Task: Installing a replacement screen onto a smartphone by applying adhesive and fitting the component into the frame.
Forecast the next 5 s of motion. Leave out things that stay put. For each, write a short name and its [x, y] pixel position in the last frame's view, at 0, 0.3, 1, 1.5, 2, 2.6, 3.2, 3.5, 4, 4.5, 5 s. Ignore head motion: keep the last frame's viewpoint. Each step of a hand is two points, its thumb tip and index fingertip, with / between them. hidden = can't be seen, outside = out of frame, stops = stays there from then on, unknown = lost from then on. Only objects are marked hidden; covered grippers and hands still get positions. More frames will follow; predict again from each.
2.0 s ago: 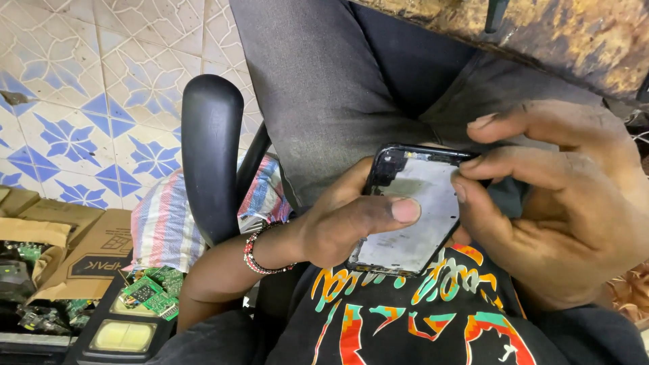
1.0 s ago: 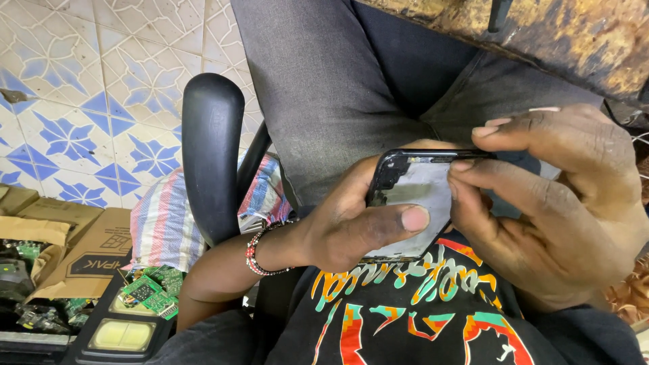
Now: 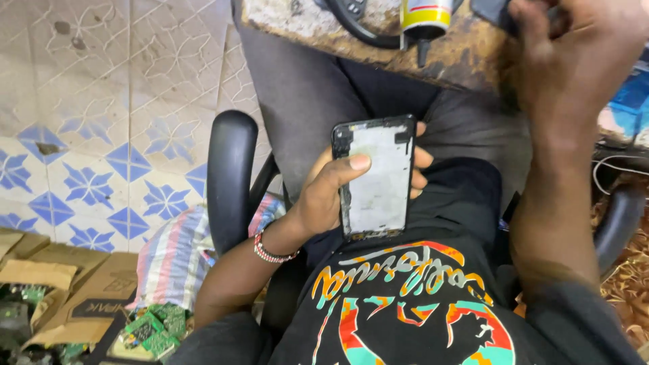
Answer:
black smartphone frame with silver plate: [375, 178] [327, 151] [309, 160] [306, 160] [306, 163] [319, 161] [325, 166] stops
left hand: [365, 161]/[415, 132] [303, 154]/[358, 91] [297, 186]/[321, 95] [304, 195]/[322, 95] [311, 205]/[322, 100] [296, 160]/[338, 111] [303, 141]/[348, 119] [309, 137]/[358, 127] [310, 142]/[360, 129] [311, 142]/[366, 131] [312, 140]/[367, 132]
right hand: [519, 5]/[536, 16] [465, 139]/[475, 139] [380, 207]/[386, 212] [381, 200]/[384, 204] [377, 202]/[377, 205] [390, 225]/[386, 215] [379, 223]/[374, 225] [377, 223]/[368, 229] [383, 223]/[375, 235] [374, 232]/[372, 228] [379, 232]/[375, 234]

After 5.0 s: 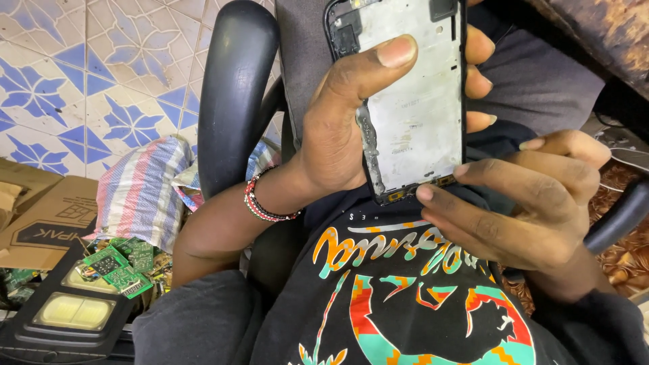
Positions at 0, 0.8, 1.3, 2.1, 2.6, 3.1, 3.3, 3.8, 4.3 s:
black smartphone frame with silver plate: [405, 98] [448, 98] [454, 111] [466, 140] [454, 123] [464, 113] [498, 112] [544, 102] [559, 102]
black replacement screen with orange flex cable: outside outside outside [632, 106] [535, 203] [611, 163] [629, 121] [617, 124] [617, 129]
left hand: [404, 47]/[481, 50] [436, 55]/[510, 12] [446, 57]/[521, 12] [467, 93]/[549, 59] [421, 36]/[548, 37] [412, 9]/[555, 16] [449, 15]/[588, 16] [508, 17]/[624, 12] [538, 24]/[629, 16]
right hand: [434, 194]/[429, 196] outside outside outside [602, 268]/[538, 160] outside/[581, 137] outside outside outside

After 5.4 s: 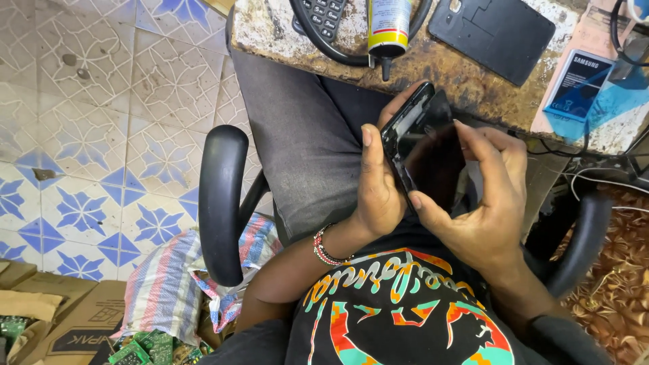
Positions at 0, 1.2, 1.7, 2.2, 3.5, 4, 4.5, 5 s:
black smartphone frame with silver plate: [411, 137] [417, 139] [419, 138] [421, 139] [429, 148] [427, 147] [427, 147] [422, 155]
left hand: [367, 126]/[418, 86] [379, 132]/[429, 88] [379, 130]/[432, 89] [379, 132]/[433, 89] [411, 163]/[446, 99] [423, 162]/[446, 98] [421, 154]/[446, 96] [408, 162]/[425, 134]
right hand: [413, 192]/[462, 126] [408, 193]/[461, 117] [409, 192]/[461, 116] [410, 192]/[462, 117] [404, 195]/[475, 128] [406, 190]/[474, 127] [408, 192]/[473, 128] [407, 193]/[473, 134]

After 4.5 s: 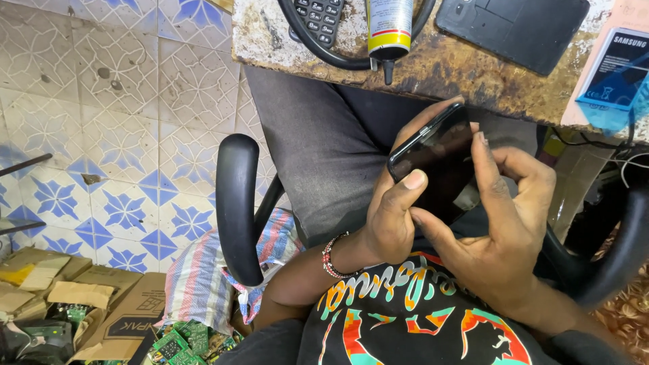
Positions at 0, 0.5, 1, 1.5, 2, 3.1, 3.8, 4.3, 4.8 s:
black smartphone frame with silver plate: [431, 162] [429, 167] [428, 200] [424, 216] [428, 216] [444, 210] [431, 221] [426, 225] [417, 218]
black replacement screen with orange flex cable: [436, 167] [433, 172] [428, 204] [424, 221] [428, 222] [447, 215] [434, 226] [429, 229] [419, 220]
left hand: [422, 172]/[452, 106] [414, 175]/[432, 145] [409, 189]/[479, 149] [454, 220]/[473, 185] [455, 219]/[474, 184] [432, 215]/[483, 169] [413, 202]/[461, 163] [409, 197]/[455, 164] [422, 171]/[466, 147]
right hand: [416, 206]/[485, 137] [415, 207]/[485, 144] [465, 229]/[459, 204] [452, 243]/[434, 242] [454, 248]/[438, 252] [462, 238]/[458, 246] [440, 258]/[434, 254] [442, 264]/[462, 280] [437, 252]/[455, 267]

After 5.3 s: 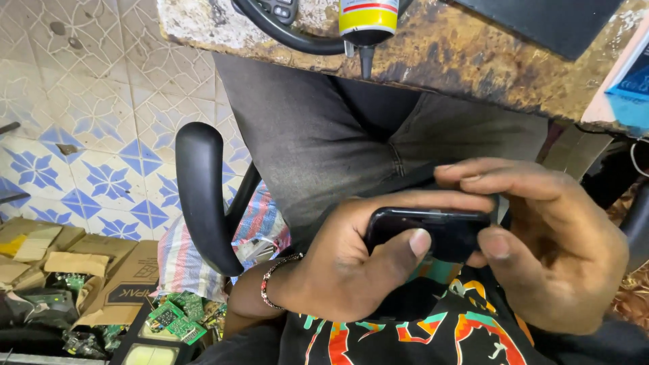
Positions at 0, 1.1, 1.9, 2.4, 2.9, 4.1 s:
black smartphone frame with silver plate: [421, 253] [393, 178] [400, 177] [392, 180] [394, 179] [413, 179]
black replacement screen with orange flex cable: [424, 258] [393, 178] [400, 177] [392, 180] [394, 179] [413, 179]
left hand: [426, 236]/[482, 205] [366, 145]/[417, 106] [361, 140]/[411, 133] [350, 146]/[391, 144] [385, 165]/[409, 143] [394, 196]/[429, 174]
right hand: [492, 233]/[480, 179] [429, 248]/[431, 255] [417, 263]/[446, 280] [400, 275]/[398, 266] [393, 273]/[379, 273] [413, 275]/[418, 262]

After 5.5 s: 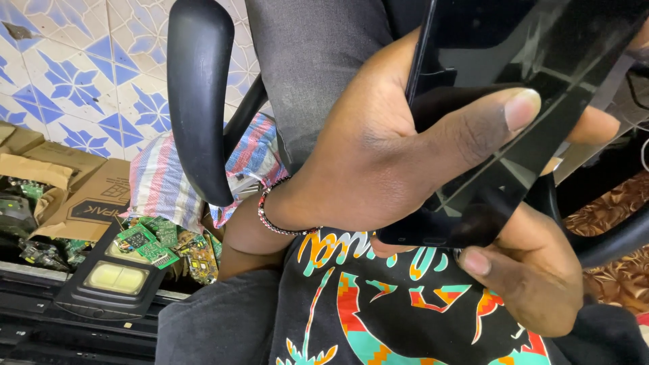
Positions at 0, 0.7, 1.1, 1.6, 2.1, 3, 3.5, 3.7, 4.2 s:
black smartphone frame with silver plate: [502, 117] [501, 119] [490, 130] [461, 133] [480, 159] [474, 197] [523, 265] [526, 273] [516, 266]
black replacement screen with orange flex cable: [502, 117] [501, 119] [490, 130] [461, 133] [478, 164] [473, 202] [521, 270] [525, 276] [514, 270]
left hand: [523, 144]/[550, 124] [601, 172]/[617, 133] [618, 188]/[613, 117] [581, 190]/[593, 124] [615, 239]/[627, 51] [571, 262]/[615, 191] [584, 304]/[648, 254] [575, 305]/[632, 272] [572, 310]/[633, 261]
right hand: [460, 251]/[434, 224] [476, 245]/[489, 257] [494, 255]/[450, 223] [523, 231]/[522, 255] [553, 229]/[541, 245] [578, 225]/[476, 180] outside/[583, 160] [576, 292]/[601, 172] [528, 267]/[534, 204]

